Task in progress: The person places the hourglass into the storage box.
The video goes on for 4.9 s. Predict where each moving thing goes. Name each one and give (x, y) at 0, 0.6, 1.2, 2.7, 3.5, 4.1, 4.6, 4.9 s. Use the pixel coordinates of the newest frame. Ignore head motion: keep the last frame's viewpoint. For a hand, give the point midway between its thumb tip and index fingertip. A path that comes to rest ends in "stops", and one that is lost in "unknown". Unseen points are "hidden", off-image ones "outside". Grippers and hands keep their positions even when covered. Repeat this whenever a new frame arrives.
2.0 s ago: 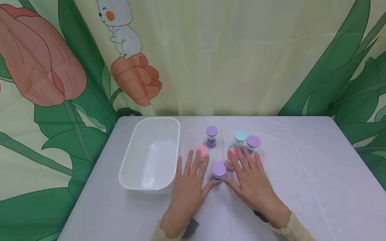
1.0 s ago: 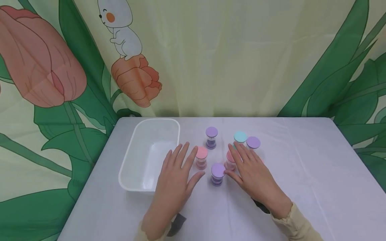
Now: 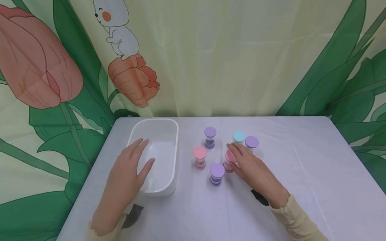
pink hourglass: (229, 161) (229, 161) (230, 162) (230, 154) (224, 146) (212, 139) (203, 137) (195, 137)
left hand: (151, 151) (131, 146) (126, 145) stops
right hand: (231, 157) (231, 159) (231, 160) (232, 153) (225, 142) (214, 136) (204, 133) (196, 133)

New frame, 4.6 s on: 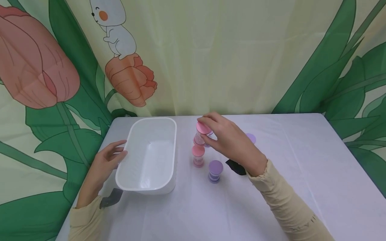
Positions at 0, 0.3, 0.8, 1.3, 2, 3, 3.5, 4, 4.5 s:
pink hourglass: (201, 135) (194, 134) (183, 130) (170, 129) (158, 131) (150, 135) (149, 137) (150, 138) (150, 143)
right hand: (202, 130) (194, 130) (183, 126) (167, 125) (156, 126) (145, 127) (145, 131) (144, 133) (145, 136)

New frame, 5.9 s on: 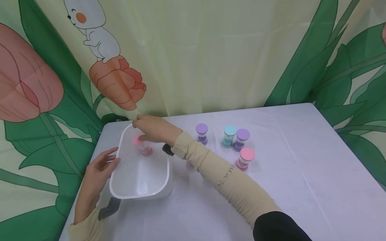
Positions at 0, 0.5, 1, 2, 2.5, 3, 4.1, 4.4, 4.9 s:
purple hourglass: (202, 134) (202, 134) (202, 134) (202, 134) (202, 134) (202, 134) (200, 130) (197, 128) (192, 123)
right hand: (138, 135) (154, 127) (172, 122) (195, 128) (200, 130) (201, 131) (198, 127) (195, 123) (189, 118)

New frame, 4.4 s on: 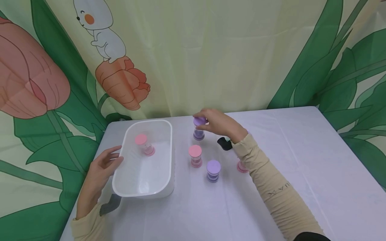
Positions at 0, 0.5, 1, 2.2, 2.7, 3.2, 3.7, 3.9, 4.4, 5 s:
purple hourglass: (199, 129) (194, 123) (191, 120) (172, 122) (162, 125) (158, 131) (159, 135) (160, 137) (160, 140) (161, 143)
right hand: (197, 124) (192, 119) (188, 116) (168, 116) (158, 120) (153, 126) (153, 133) (154, 135) (156, 140) (157, 141)

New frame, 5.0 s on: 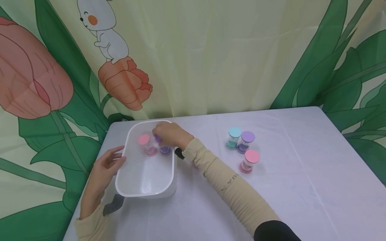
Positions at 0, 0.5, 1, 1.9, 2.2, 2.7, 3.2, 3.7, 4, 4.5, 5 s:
right hand: (159, 142) (157, 141) (155, 139) (183, 133) (196, 131) (218, 128) (233, 128) (236, 132) (236, 133) (235, 135) (235, 131)

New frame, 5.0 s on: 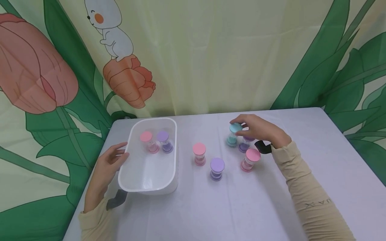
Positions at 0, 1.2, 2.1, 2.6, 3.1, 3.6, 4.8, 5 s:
teal hourglass: (234, 135) (219, 126) (201, 125) (191, 126) (184, 127) (179, 127) (160, 136) (156, 139)
right hand: (237, 130) (224, 121) (204, 120) (194, 120) (187, 121) (181, 121) (159, 131) (155, 135)

